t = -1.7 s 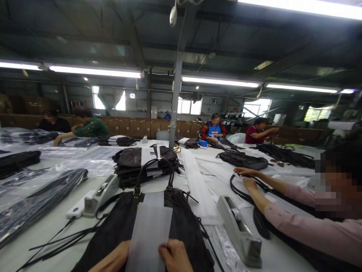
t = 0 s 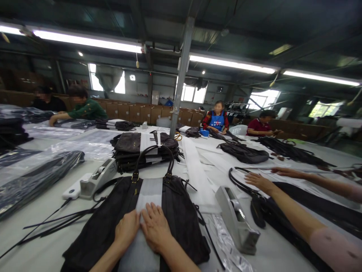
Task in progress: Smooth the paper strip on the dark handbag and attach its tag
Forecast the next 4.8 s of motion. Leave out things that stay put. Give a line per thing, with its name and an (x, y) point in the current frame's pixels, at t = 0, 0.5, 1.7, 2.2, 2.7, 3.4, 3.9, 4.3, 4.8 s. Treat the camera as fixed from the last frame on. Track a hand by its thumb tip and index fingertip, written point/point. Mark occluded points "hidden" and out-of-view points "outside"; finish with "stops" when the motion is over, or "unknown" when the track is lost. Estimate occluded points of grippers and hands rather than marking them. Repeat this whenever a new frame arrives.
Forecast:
right hand: (142, 223)/(142, 211) (142, 238)/(145, 209) (248, 221)/(248, 231) (250, 221)/(249, 227) (263, 246)/(261, 256) (259, 255)/(259, 269) (219, 244)/(221, 255) (160, 207)/(162, 210) (146, 192)/(146, 194)

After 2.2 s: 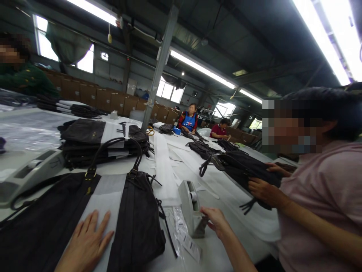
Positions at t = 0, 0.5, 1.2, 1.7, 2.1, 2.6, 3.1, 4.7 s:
left hand: (107, 232)/(109, 213) (106, 233)/(109, 213) (107, 232)/(109, 213) (109, 230)/(109, 211) (109, 225)/(108, 206) (107, 222)/(107, 205) (106, 223)/(108, 204) (109, 231)/(109, 212)
right hand: (202, 205)/(200, 211) (208, 225)/(206, 232) (204, 232)/(203, 243) (172, 232)/(173, 241) (116, 203)/(117, 206) (102, 187)/(101, 190) (100, 184)/(107, 177) (204, 207)/(205, 212)

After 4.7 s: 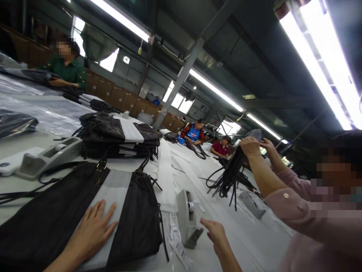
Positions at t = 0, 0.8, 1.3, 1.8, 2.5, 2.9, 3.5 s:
left hand: (113, 221)/(115, 204) (112, 221)/(115, 205) (110, 222)/(115, 206) (114, 218)/(116, 202) (114, 215)/(116, 197) stops
right hand: (201, 217)/(200, 222) (197, 237)/(196, 242) (199, 239)/(196, 245) (178, 229)/(180, 242) (122, 182)/(120, 182) unknown

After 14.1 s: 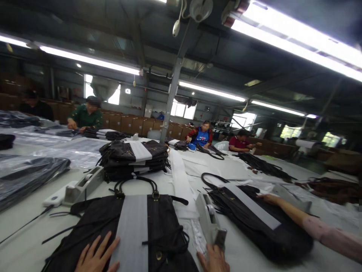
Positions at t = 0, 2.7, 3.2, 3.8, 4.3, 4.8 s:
white barcode tag: hidden (112, 204) (123, 212) (114, 206) (108, 202) (106, 202)
left hand: (117, 261)/(118, 238) (110, 185)/(112, 184) (121, 184)/(118, 189) (118, 186)/(119, 188) (109, 179)/(112, 182) (107, 180)/(109, 182)
right hand: (203, 252)/(205, 247) (114, 191)/(112, 198) (121, 189)/(121, 195) (115, 186)/(114, 190) (113, 184)/(115, 185) (110, 182)/(113, 185)

